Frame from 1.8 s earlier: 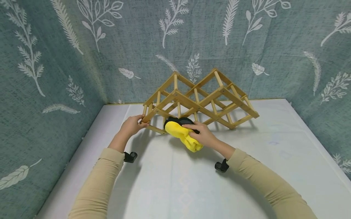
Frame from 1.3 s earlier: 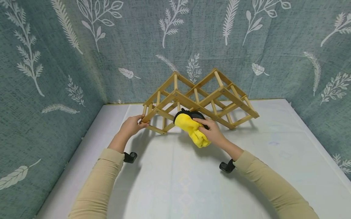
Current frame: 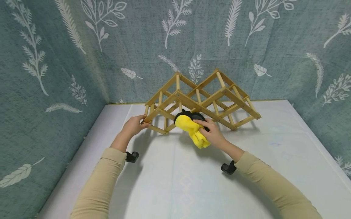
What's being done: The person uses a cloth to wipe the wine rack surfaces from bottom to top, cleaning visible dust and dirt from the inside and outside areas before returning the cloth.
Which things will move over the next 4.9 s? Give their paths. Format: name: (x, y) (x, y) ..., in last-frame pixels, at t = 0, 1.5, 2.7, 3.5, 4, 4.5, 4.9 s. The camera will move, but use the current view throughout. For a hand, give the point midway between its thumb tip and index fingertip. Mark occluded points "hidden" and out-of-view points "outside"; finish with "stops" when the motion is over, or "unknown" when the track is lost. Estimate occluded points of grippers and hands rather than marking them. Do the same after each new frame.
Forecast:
yellow and black cloth: (192, 127) (233, 104) (228, 108) (169, 120) (176, 109) (180, 109) (168, 119)
right hand: (192, 124) (235, 105) (229, 108) (170, 119) (177, 109) (182, 110) (169, 116)

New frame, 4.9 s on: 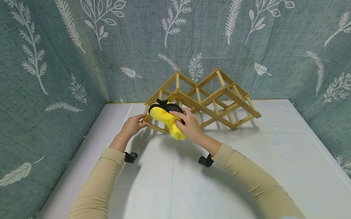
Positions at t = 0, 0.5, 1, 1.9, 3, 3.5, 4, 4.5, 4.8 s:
wooden lattice wine rack: (200, 102) (200, 102) (200, 102) (200, 102) (199, 103) (200, 103) (200, 105) (195, 120) (196, 120)
yellow and black cloth: (168, 118) (177, 109) (165, 126) (186, 110) (264, 93) (289, 98) (291, 100) (290, 111) (289, 115)
left hand: (144, 119) (144, 118) (144, 119) (144, 118) (147, 111) (160, 104) (159, 104) (152, 101) (157, 97)
right hand: (169, 115) (179, 109) (164, 125) (188, 108) (265, 95) (290, 98) (292, 100) (290, 110) (289, 114)

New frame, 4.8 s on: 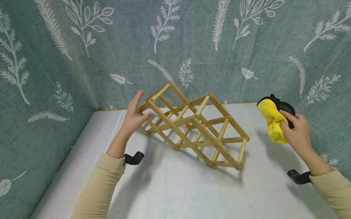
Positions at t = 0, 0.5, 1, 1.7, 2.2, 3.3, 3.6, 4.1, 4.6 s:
wooden lattice wine rack: (186, 125) (187, 125) (190, 128) (196, 131) (195, 132) (176, 130) (180, 130) (193, 128) (193, 123)
yellow and black cloth: (275, 117) (266, 120) (269, 123) (266, 124) (265, 125) (267, 127) (266, 127) (271, 128) (270, 129)
left hand: (147, 102) (198, 111) (194, 121) (180, 116) (177, 140) (144, 143) (145, 138) (154, 133) (160, 144)
right hand: (276, 115) (267, 117) (269, 120) (267, 121) (265, 122) (268, 124) (267, 124) (270, 125) (270, 126)

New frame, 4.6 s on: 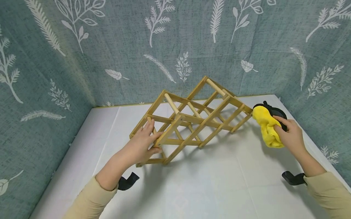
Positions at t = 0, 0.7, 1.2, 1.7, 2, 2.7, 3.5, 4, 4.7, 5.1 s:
wooden lattice wine rack: (191, 119) (186, 104) (187, 101) stops
yellow and black cloth: (269, 123) (263, 126) (257, 121) (226, 132) (229, 130) (258, 120) (227, 134) (243, 127) (262, 119) (236, 135)
left hand: (158, 141) (133, 115) (131, 119) (131, 116) stops
right hand: (270, 120) (263, 123) (254, 119) (223, 132) (227, 130) (259, 116) (225, 128) (243, 120) (260, 115) (236, 128)

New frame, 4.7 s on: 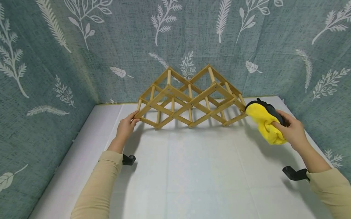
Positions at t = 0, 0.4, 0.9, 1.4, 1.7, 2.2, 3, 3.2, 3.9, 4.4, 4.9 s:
yellow and black cloth: (267, 120) (240, 136) (267, 123) (245, 127) (216, 136) (204, 134) (243, 115) (254, 110) (214, 135) (200, 137) (209, 131)
right hand: (265, 117) (240, 129) (267, 116) (244, 120) (213, 129) (203, 127) (246, 107) (255, 104) (213, 127) (198, 130) (208, 123)

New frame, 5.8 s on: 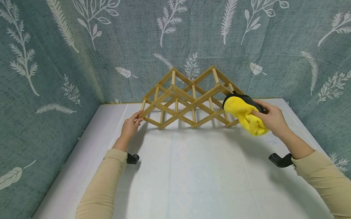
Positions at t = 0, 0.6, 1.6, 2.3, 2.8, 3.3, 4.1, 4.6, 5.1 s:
yellow and black cloth: (245, 113) (216, 123) (168, 137) (184, 126) (207, 113) (225, 102) (176, 137) (177, 133) (199, 120)
right hand: (246, 105) (216, 116) (167, 130) (184, 119) (208, 106) (228, 95) (174, 129) (175, 126) (199, 112)

